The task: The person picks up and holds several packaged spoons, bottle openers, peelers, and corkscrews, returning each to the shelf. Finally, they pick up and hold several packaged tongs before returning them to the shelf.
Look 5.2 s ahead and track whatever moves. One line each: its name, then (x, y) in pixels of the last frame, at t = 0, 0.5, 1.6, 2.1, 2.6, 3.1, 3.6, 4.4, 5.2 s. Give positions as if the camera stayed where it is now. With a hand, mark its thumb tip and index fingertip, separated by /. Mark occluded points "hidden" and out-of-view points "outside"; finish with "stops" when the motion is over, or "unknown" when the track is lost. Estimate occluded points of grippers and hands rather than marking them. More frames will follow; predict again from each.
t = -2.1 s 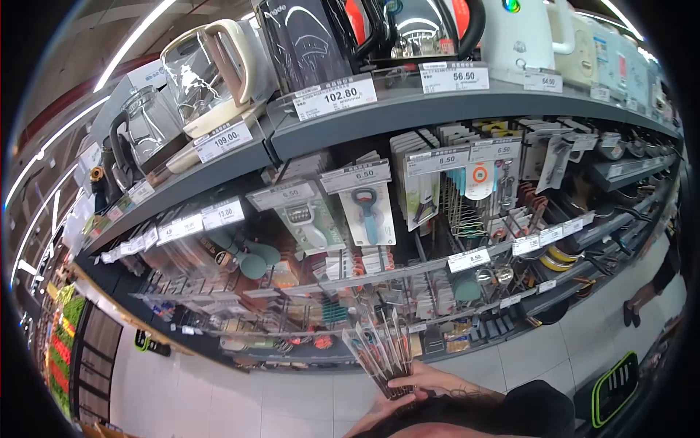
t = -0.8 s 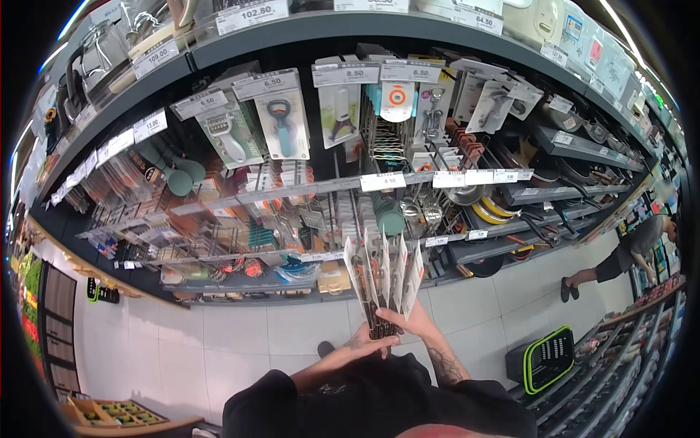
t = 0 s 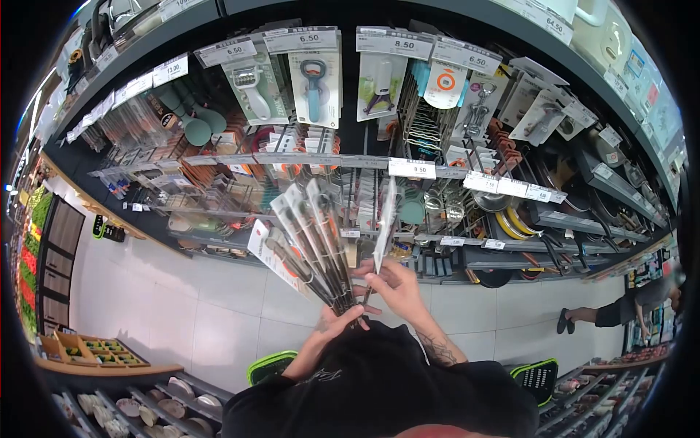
metal utensil on white and orange card: (382, 238) (368, 216) (373, 190) (372, 187) (369, 179) (372, 155) hidden hidden hidden
metal utensil on white and orange card: (329, 238) (274, 226) (298, 217) (303, 210) (317, 207) (339, 216) (315, 211) (358, 214) (367, 175)
metal utensil on white and orange card: (312, 238) (262, 229) (285, 215) (293, 208) (297, 207) (322, 216) (298, 213) (285, 221) (298, 216)
metal utensil on white and orange card: (300, 243) (254, 236) (269, 219) (278, 209) (289, 207) (308, 217) (287, 217) (274, 221) (286, 216)
metal utensil on white and orange card: (284, 261) (242, 251) (256, 240) (261, 233) (275, 227) (290, 248) (264, 234) (261, 251) (270, 246)
left hand: (361, 308)/(361, 285) (315, 287)/(318, 274) (329, 275)/(333, 263) (334, 268)/(338, 256) (337, 264)/(343, 253) (337, 279)/(344, 265) (328, 282)/(340, 271) (321, 276)/(323, 264) (327, 274)/(328, 262)
right hand: (369, 279)/(367, 265) (371, 250)/(377, 249) (377, 216)/(381, 211) (371, 216)/(375, 211) (368, 207)/(371, 203) (367, 166)/(371, 164) (333, 222)/(332, 215) (364, 240)/(369, 234) (368, 191)/(369, 193)

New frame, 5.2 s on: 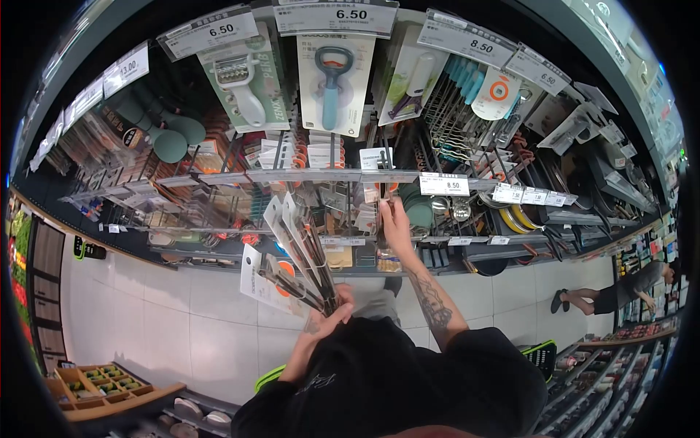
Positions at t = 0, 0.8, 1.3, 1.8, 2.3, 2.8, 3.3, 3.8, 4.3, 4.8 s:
metal utensil on white and orange card: (381, 184) (383, 152) hidden hidden hidden hidden hidden hidden hidden hidden
metal utensil on white and orange card: (307, 241) (318, 232) (331, 226) (361, 233) (391, 202) (385, 201) (380, 199) (382, 186) (377, 151) hidden
metal utensil on white and orange card: (292, 242) (303, 241) (313, 234) (270, 246) (291, 239) (300, 234) (304, 230) (312, 219) (309, 221) (327, 220)
metal utensil on white and orange card: (278, 280) (266, 278) (276, 265) (253, 286) (266, 281) (271, 274) (273, 263) (279, 251) (279, 252) (283, 244)
left hand: (350, 306)/(348, 291) (343, 311)/(347, 289) (349, 306)/(357, 287) (326, 298)/(327, 283) (338, 300)/(339, 285) (343, 299)/(345, 283) (342, 302)/(344, 288) (353, 292)/(356, 278) (336, 292)/(339, 283) (337, 291)/(354, 279)
right hand: (383, 203)/(382, 204) (375, 166)/(380, 164) (340, 268)/(344, 252) (380, 261)/(380, 260) (396, 227)/(395, 227) (391, 227)/(391, 223) (385, 225)/(383, 224) (385, 210)/(381, 211) (370, 166)/(371, 168) (371, 201)/(368, 200)

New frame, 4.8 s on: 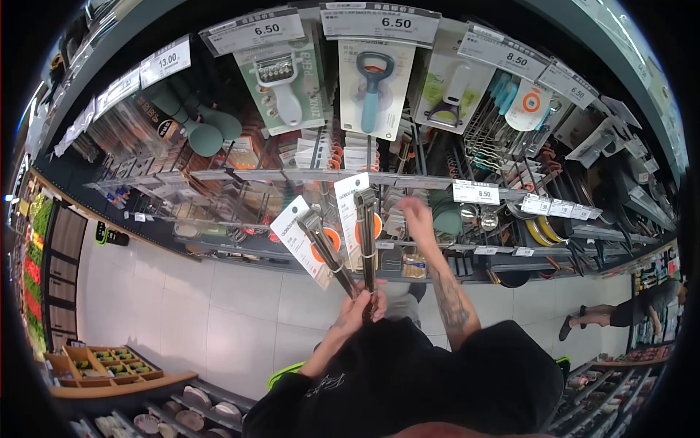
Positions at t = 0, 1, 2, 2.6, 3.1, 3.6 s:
metal utensil on white and orange card: (361, 221) (410, 219) (411, 190) (408, 158) hidden hidden
metal utensil on white and orange card: (315, 242) (289, 257) (322, 249) (330, 239) (374, 242) (416, 208)
left hand: (365, 292)/(383, 281) (347, 287)/(355, 286) (367, 289)/(375, 289) (370, 292)/(381, 295) (398, 300)/(399, 301) (396, 313)/(396, 303)
right hand: (402, 205)/(400, 204) (418, 246)/(419, 243) (412, 212)/(412, 209) (410, 194)/(412, 189) (388, 263)/(383, 263) (421, 227)/(418, 223)

